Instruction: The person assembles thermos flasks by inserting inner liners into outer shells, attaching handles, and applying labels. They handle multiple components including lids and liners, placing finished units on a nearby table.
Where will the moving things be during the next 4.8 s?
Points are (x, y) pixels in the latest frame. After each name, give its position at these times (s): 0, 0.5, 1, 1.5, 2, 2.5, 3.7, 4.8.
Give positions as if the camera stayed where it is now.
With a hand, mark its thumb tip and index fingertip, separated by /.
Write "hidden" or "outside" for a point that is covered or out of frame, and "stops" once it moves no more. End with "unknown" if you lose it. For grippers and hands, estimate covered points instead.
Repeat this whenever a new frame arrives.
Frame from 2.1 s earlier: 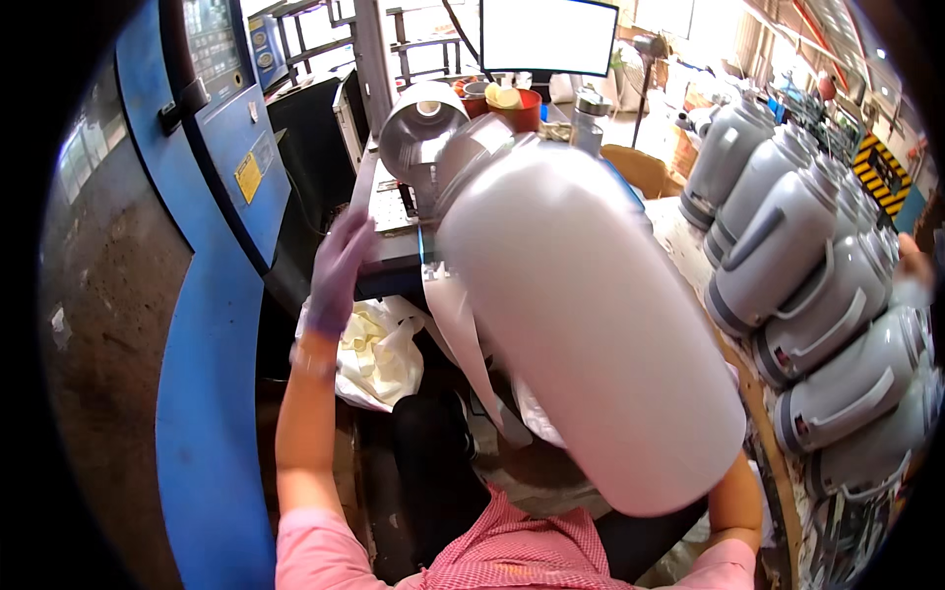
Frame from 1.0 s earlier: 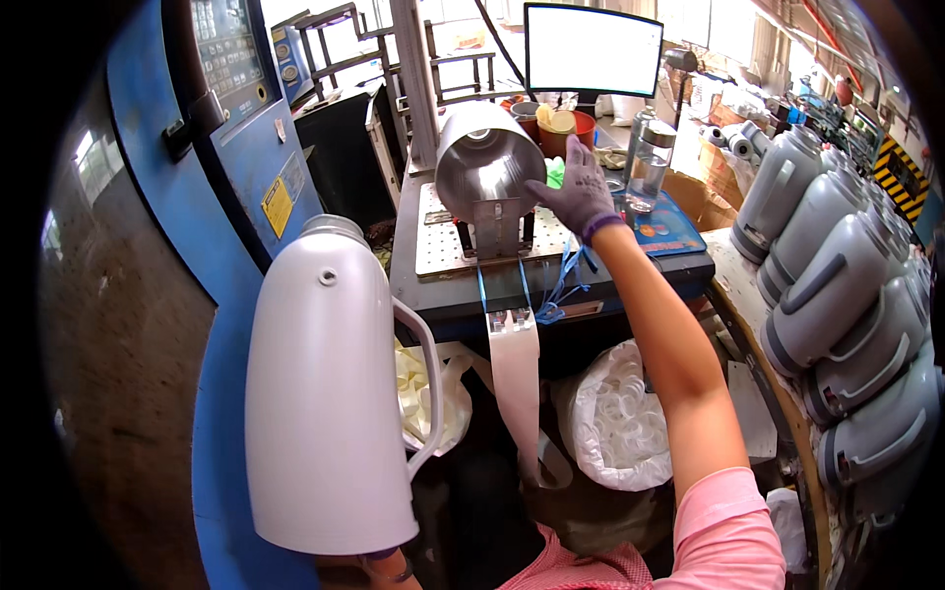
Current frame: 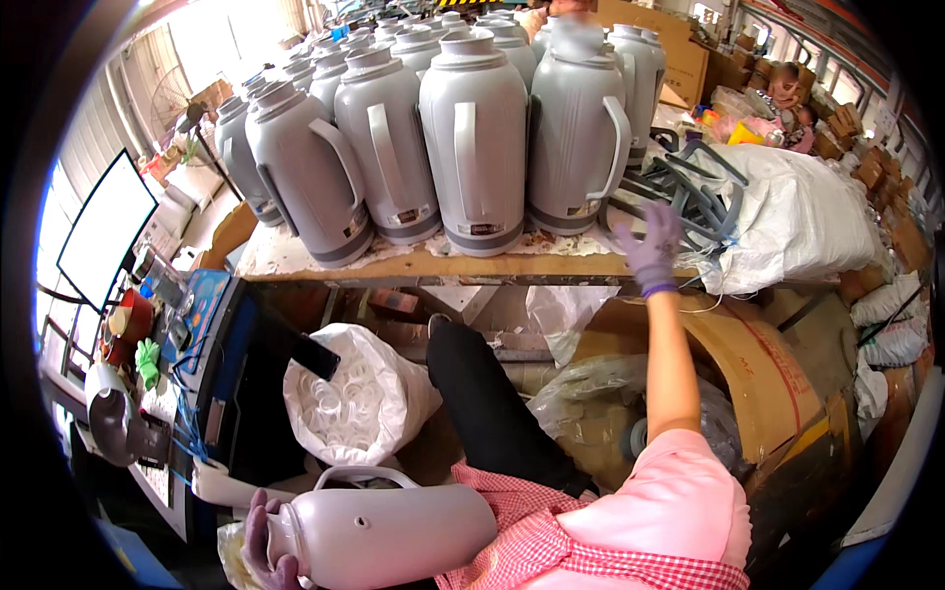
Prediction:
grey thermos shell: (384, 534) (396, 539) (405, 501) (380, 511) (367, 533) (370, 539) (398, 534) (376, 479)
dark grey U-shaped carry handle: hidden (626, 211) (324, 344) (289, 448) (309, 439) (308, 450) (333, 446) outside
left hand: (287, 556)/(259, 506) (290, 566)/(254, 518) (384, 508)/(331, 473) (355, 548)/(302, 535) (382, 569)/(341, 562) (394, 578)/(352, 571) (356, 525)/(348, 495) (315, 568)/(288, 542)
right hand: (612, 233)/(636, 208) (610, 233)/(610, 219) (460, 425)/(424, 425) (395, 417)/(391, 434) (357, 439)/(353, 455) (347, 442)/(352, 461) (388, 436)/(384, 454) (474, 471)/(463, 453)

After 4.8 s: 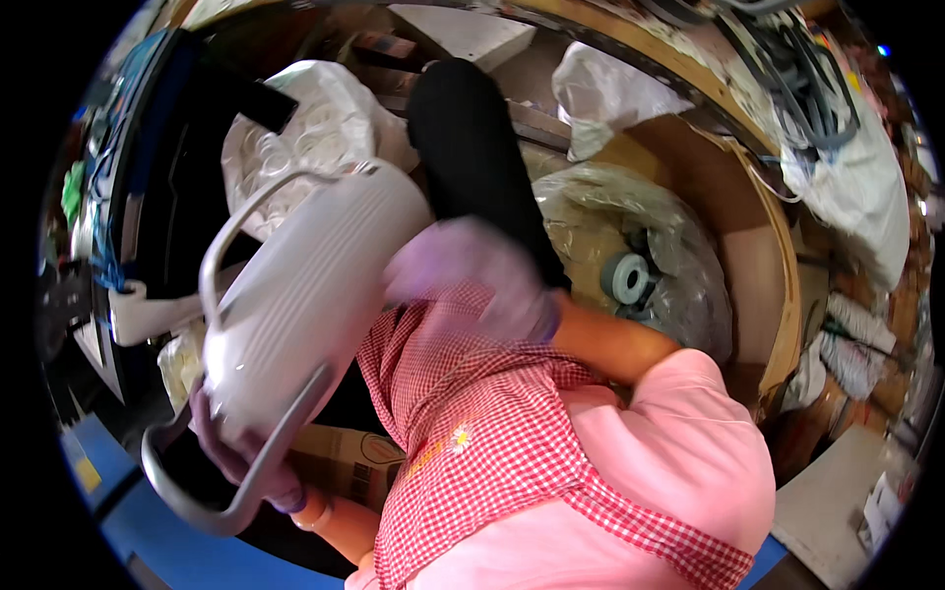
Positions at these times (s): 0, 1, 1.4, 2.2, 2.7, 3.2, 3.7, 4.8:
grey thermos shell: (310, 295) (234, 265) (245, 252) (189, 280) (222, 254) (246, 223) (335, 296) (178, 330)
dark grey U-shaped carry handle: (192, 509) (172, 444) (172, 425) (170, 435) (163, 397) (190, 374) (211, 440) (120, 484)
round grey thermos base cap: hidden hidden hidden hidden hidden (516, 324) (444, 119) (298, 129)
clear plastic bag of base caps: (635, 258) (618, 276) (639, 264) (610, 239) (642, 233) stops
left hand: (233, 436)/(202, 391) (204, 395)/(165, 385) (228, 386)/(183, 392) (233, 387)/(187, 387) (232, 367)/(193, 373) (255, 346)/(206, 354) (243, 412)/(241, 376) (201, 462)/(161, 418)
right hand: (465, 293)/(454, 260) (674, 312)/(678, 295) (656, 220)/(659, 208) (687, 246)/(699, 215) (553, 256)/(553, 243) (567, 360)/(514, 267) (479, 250)/(480, 108) (385, 213)/(346, 95)

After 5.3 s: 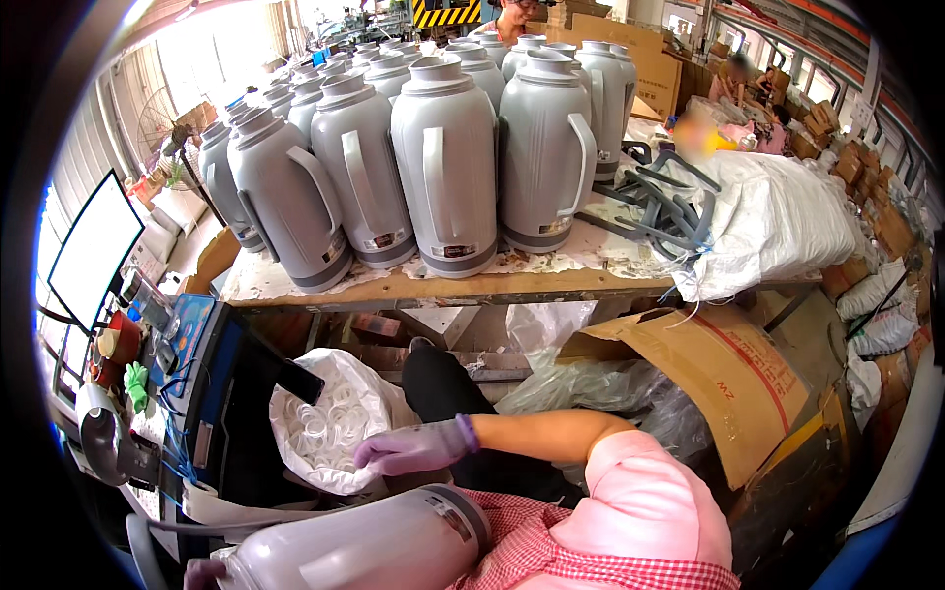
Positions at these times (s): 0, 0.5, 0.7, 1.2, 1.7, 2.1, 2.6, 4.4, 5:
grey thermos shell: (354, 546) (360, 521) (342, 483) (619, 204) (574, 181) (564, 165) (568, 173) stops
grey thermos shell: hidden hidden hidden hidden hidden hidden outside (370, 540) (418, 525)
dark grey U-shaped carry handle: (145, 546) (165, 487) (192, 458) (567, 209) hidden hidden hidden hidden hidden
round grey thermos base cap: (465, 524) (482, 524) (476, 522) (544, 319) (547, 280) (547, 261) hidden (550, 263) (550, 263)
left hand: outside/(218, 571) outside/(190, 581) (228, 568)/(205, 535) (276, 539)/(258, 495) (259, 560)/(246, 530) outside outside (286, 528)/(270, 496) (319, 493)/(313, 459)
right hand: (378, 477)/(366, 472) (387, 516)/(376, 503) (415, 483)/(400, 467) (690, 277)/(673, 259) (534, 265)/(562, 253) (529, 239)/(550, 216) (492, 293)/(501, 265) (394, 518)/(358, 507) (322, 518)/(334, 499)

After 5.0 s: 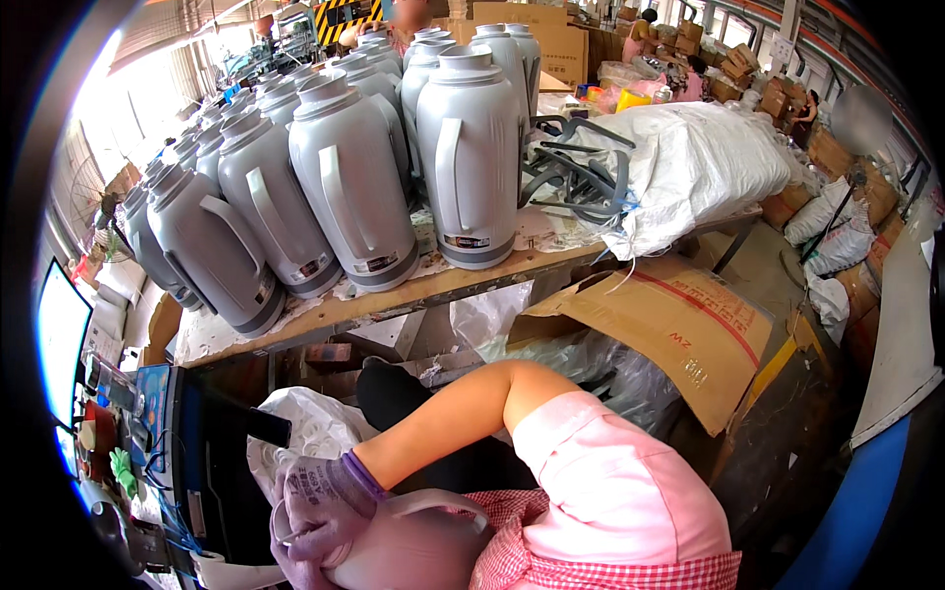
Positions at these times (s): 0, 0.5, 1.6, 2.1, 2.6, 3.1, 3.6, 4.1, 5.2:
grey thermos shell: (406, 543) (371, 565) outside (350, 568) (342, 570) (332, 559) (323, 557) (314, 563) (302, 571)
white sealing ring: hidden hidden hidden hidden (291, 461) (298, 497) (324, 561) (325, 565) (328, 556)
left hand: (305, 534)/(292, 503) outside/(267, 544) outside outside (345, 585)/(294, 584) (346, 557)/(295, 554) (350, 546)/(289, 550) stops
right hand: (313, 558)/(320, 537) (156, 334)/(167, 364) (350, 445)/(348, 440) (311, 443)/(314, 440) (304, 485)/(304, 473) (340, 522)/(335, 509) (338, 563)/(336, 567) (335, 561)/(330, 562) (348, 559)/(332, 562)

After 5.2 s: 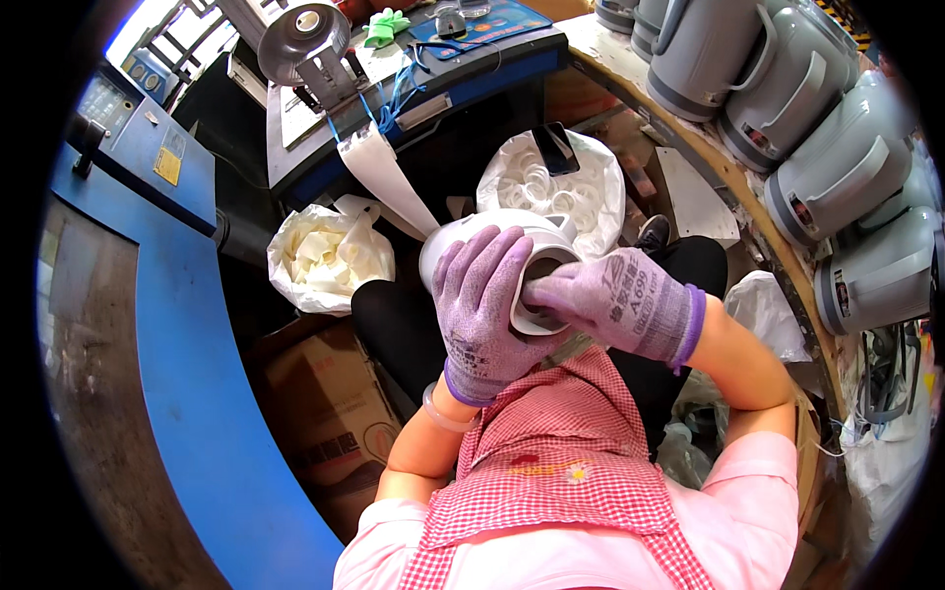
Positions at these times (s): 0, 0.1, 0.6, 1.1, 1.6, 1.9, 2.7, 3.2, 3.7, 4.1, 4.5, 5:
grey thermos shell: (303, 44) (303, 44) (303, 44) (303, 44) (303, 44) (303, 44) (303, 44) (303, 44) (303, 44) (303, 44) (238, 63) (229, 267)
grey thermos shell: (502, 265) (499, 265) (531, 259) (517, 268) (505, 269) (503, 276) (499, 264) (492, 268) (500, 264) (518, 75) outside (319, 33)
small printed sticker label: hidden hidden hidden hidden hidden (370, 170) (539, 152) (541, 161) (585, 196) hidden hidden hidden
left hand: (562, 309)/(530, 241) (561, 311)/(528, 241) (471, 362)/(386, 268) (489, 362)/(466, 332) (485, 361)/(463, 333) (484, 361)/(460, 332) (494, 379)/(429, 331) (483, 383)/(426, 336) (440, 381)/(382, 324) (266, 124)/(270, 112) (244, 96)/(254, 94) (322, 337)/(312, 326)
right hand: (554, 316)/(536, 298) (560, 333)/(529, 306) (679, 167)/(647, 169) (380, 156)/(362, 135) (367, 168)/(353, 158) (385, 178)/(381, 175) (575, 149)/(578, 159) (603, 155)/(614, 154) (615, 114)/(616, 97) (601, 125)/(599, 97) outside (358, 27)/outside

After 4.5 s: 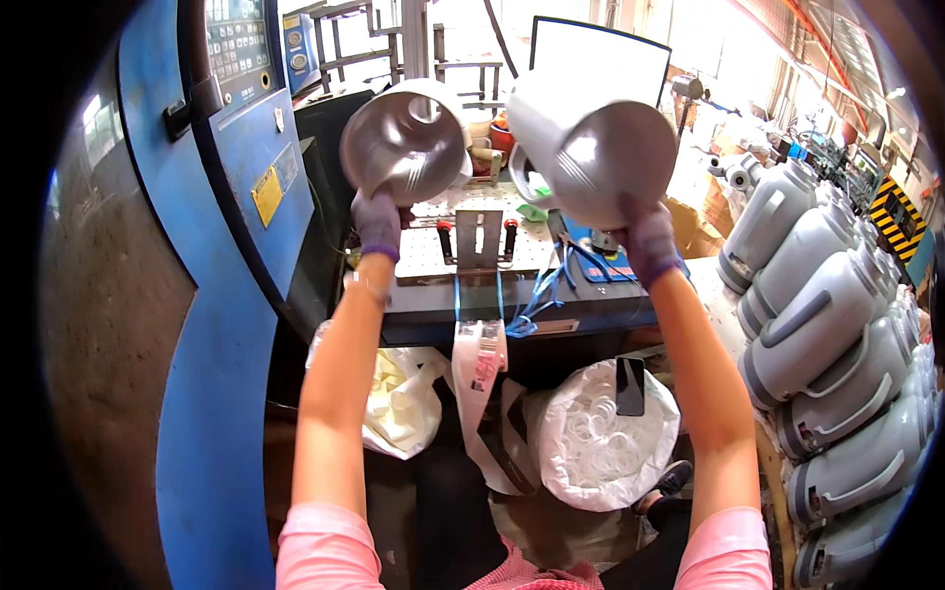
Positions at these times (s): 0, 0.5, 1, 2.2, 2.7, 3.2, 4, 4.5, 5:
grey thermos shell: (406, 140) (295, 364) (524, 504) outside outside outside outside outside outside
grey thermos shell: (594, 147) (496, 168) (484, 178) (484, 178) (484, 178) hidden hidden hidden hidden
dark grey U-shaped carry handle: hidden hidden hidden hidden outside (611, 476) (642, 531) (684, 508) outside
left hand: (393, 182)/(402, 186) (363, 488)/(350, 463) (379, 526)/(392, 419) (574, 586)/(590, 534) outside outside (572, 584)/(596, 584) outside/(562, 542) outside/(575, 575)
right hand: (627, 194)/(621, 196) (538, 191)/(569, 168) (562, 555)/(570, 451) unknown

